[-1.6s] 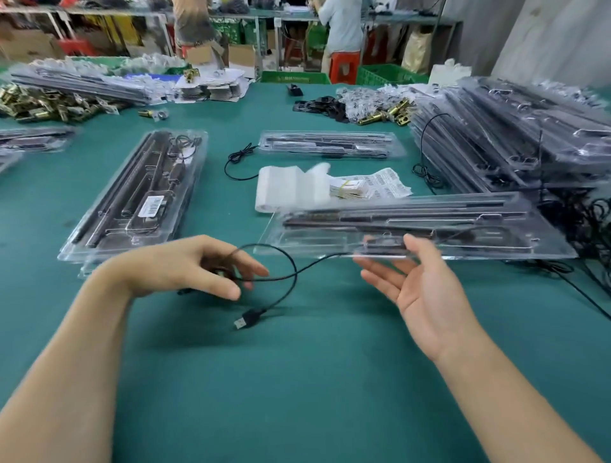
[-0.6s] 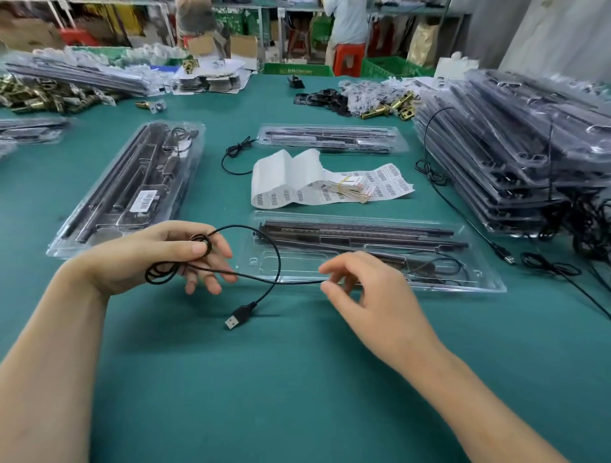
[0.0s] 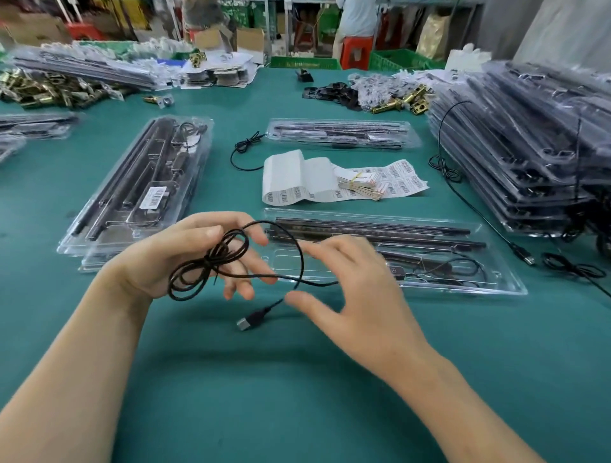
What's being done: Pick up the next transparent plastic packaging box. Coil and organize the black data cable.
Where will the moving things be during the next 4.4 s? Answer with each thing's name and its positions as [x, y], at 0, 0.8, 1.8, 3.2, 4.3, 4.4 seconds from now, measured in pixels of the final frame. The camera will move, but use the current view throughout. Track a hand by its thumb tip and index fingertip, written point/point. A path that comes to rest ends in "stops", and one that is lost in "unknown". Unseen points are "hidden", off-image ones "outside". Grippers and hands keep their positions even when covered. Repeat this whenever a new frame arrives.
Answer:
black USB data cable: [216, 260] [237, 372] [283, 236] [318, 297] stops
left hand: [228, 226]/[268, 240] [288, 308]/[272, 300] [301, 190]/[299, 206] [317, 306]/[304, 284] [310, 305]/[307, 302] [310, 305]/[307, 302]
right hand: [292, 290]/[301, 247] [322, 291]/[330, 289] [323, 292]/[329, 289] [415, 299]/[420, 306] [388, 362]/[378, 364] [350, 364]/[339, 369]

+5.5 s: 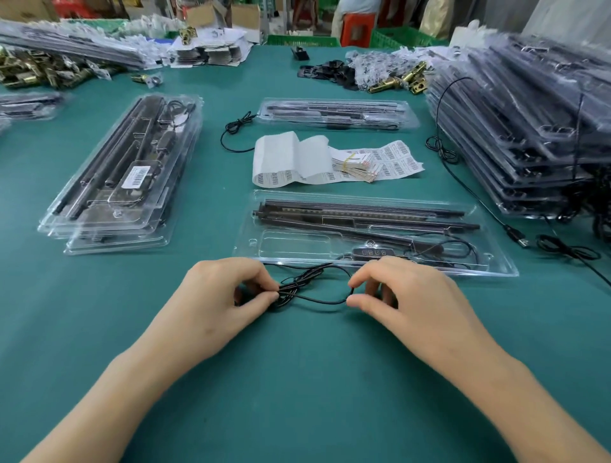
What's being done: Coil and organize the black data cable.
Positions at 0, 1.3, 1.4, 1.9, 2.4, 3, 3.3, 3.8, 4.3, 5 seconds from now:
black USB data cable: [298, 284] [286, 288] [286, 287] [289, 293] [279, 293] [272, 294] [274, 295] [256, 294] [262, 291] [270, 291]
left hand: [269, 297]/[271, 299] [274, 302]/[279, 286] [273, 301]/[279, 289] [272, 309]/[277, 300] [264, 311]/[266, 289] [265, 306]/[276, 291] [262, 305]/[272, 297] [243, 307]/[248, 275] [237, 286]/[239, 275] [267, 285]/[278, 268]
right hand: [348, 299]/[354, 291] [310, 284]/[312, 283] [313, 282]/[314, 286] [314, 292]/[309, 267] [310, 289]/[309, 283] [320, 292]/[291, 265] [288, 297]/[288, 265] [286, 282]/[298, 283] [287, 286]/[295, 283] [291, 290]/[294, 284]

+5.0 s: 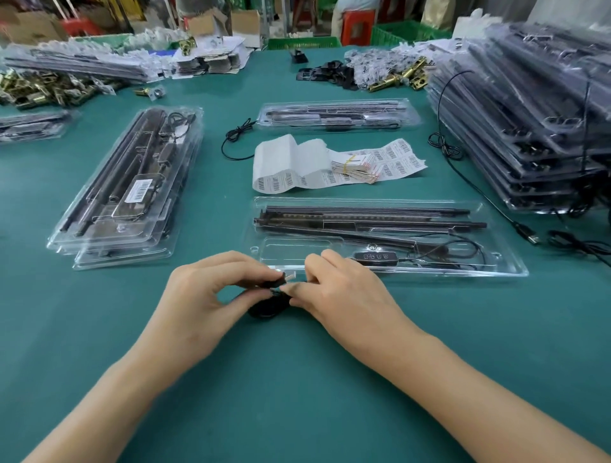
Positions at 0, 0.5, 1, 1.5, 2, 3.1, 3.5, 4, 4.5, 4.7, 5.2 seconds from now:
black USB data cable: [272, 300] [279, 303] [289, 299] [296, 301] [276, 307] [287, 290] [286, 287] [285, 279] [287, 284] [278, 282] [271, 287]
left hand: [268, 294]/[278, 277] [290, 329]/[275, 305] [281, 312]/[272, 302] [277, 306]/[271, 308] [276, 317]/[275, 310] [262, 306]/[266, 296] [261, 293]/[258, 291] [258, 287]/[263, 279] [257, 290]/[256, 291] [250, 287]/[252, 294] [255, 292]/[265, 279]
right hand: [294, 297]/[297, 292] [300, 297]/[313, 297] [319, 319]/[317, 278] [296, 316]/[301, 278] [293, 289]/[304, 295] [327, 270]/[332, 264] [330, 256]/[336, 263] [330, 257]/[335, 264] [316, 265]/[322, 256] [267, 282]/[275, 273] [274, 286]/[290, 288]

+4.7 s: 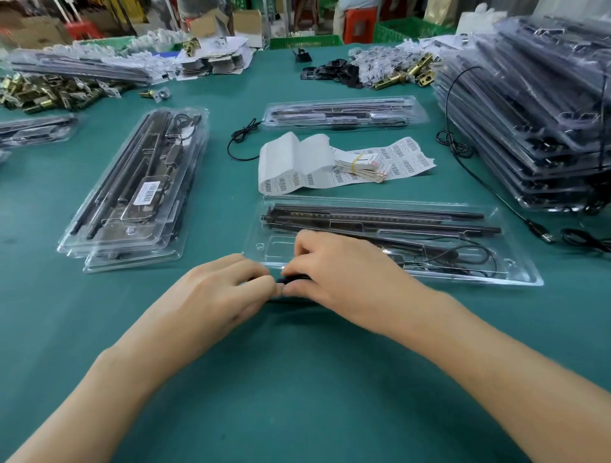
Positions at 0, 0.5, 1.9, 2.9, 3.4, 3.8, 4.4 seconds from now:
black USB data cable: [288, 284] [281, 289] [272, 288] [281, 283] [281, 282] [298, 287] [297, 276]
left hand: [261, 289]/[262, 296] [266, 294]/[275, 281] [269, 294]/[282, 276] [276, 295]/[256, 294] [286, 289]/[271, 292] [283, 288]/[259, 298] [281, 274]/[259, 284]
right hand: [277, 284]/[285, 275] [284, 288]/[300, 290] [275, 307]/[304, 283] [279, 281]/[299, 282] [286, 276]/[301, 280] [342, 278]/[339, 252] [344, 252]/[353, 260]

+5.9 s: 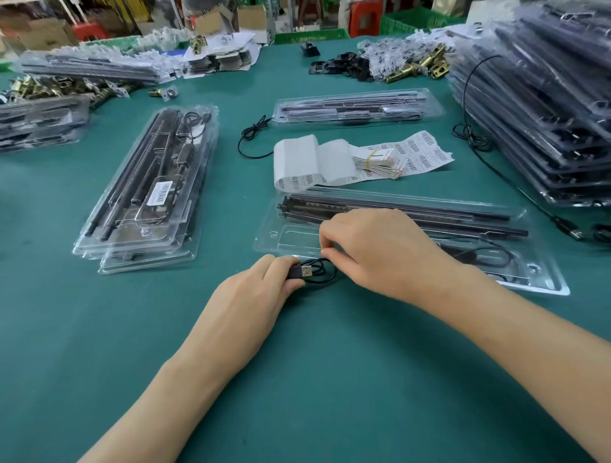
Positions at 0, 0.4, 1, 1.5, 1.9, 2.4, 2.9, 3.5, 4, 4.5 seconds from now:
transparent plastic packaging box with black rods: [415, 234] [413, 238] [409, 239] [407, 242] [402, 240] [403, 239] [406, 238] [404, 238] [405, 238] [406, 231]
black USB data cable: [309, 272] [308, 269] [306, 276] [300, 276] [296, 276] [297, 276] [299, 277] [296, 278] [292, 275] [302, 272]
left hand: [300, 277]/[295, 264] [297, 276]/[293, 252] [297, 280]/[289, 270] [290, 285]/[283, 268] [293, 280]/[289, 263] [293, 281]/[286, 269] [295, 282]/[290, 268] [292, 284]/[292, 266] [289, 281]/[291, 263] [293, 276]/[287, 266]
right hand: [322, 246]/[327, 246] [335, 243]/[337, 244] [339, 242]/[340, 249] [307, 257]/[320, 246] [288, 251]/[294, 250] [294, 243]/[300, 246] [295, 251]/[302, 248] [295, 248]/[302, 249] [294, 249]/[297, 249] [349, 250]/[356, 251]

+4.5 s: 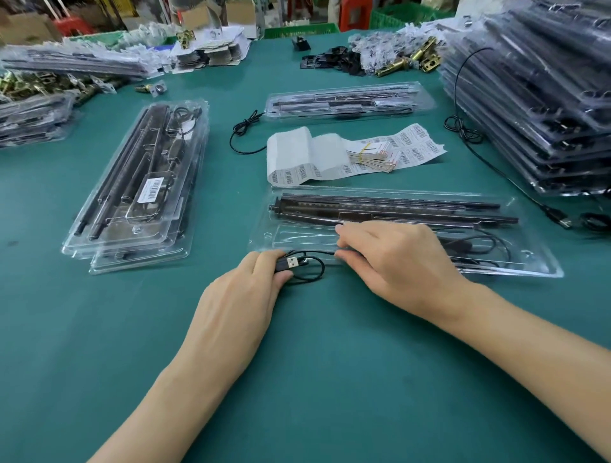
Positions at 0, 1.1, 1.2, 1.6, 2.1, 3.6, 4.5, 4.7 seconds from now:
transparent plastic packaging box with black rods: [401, 222] [405, 230] [405, 229] [406, 230] [407, 231] [430, 235] [407, 233] [407, 232]
black USB data cable: [298, 265] [303, 264] [301, 263] [300, 269] [301, 268] [335, 319] [421, 334] [425, 327]
left hand: [289, 270]/[283, 261] [295, 269]/[282, 274] [293, 270]/[280, 272] [292, 279]/[276, 279] [289, 277]/[277, 277] [351, 237]/[357, 213] [408, 307]/[373, 229] [397, 296]/[373, 235]
right hand: [344, 243]/[351, 244] [333, 265]/[338, 253] [332, 259]/[338, 251] [336, 258]/[344, 255] [351, 266]/[357, 276] [343, 286]/[337, 301] [403, 304]/[408, 330] [408, 299]/[414, 324]

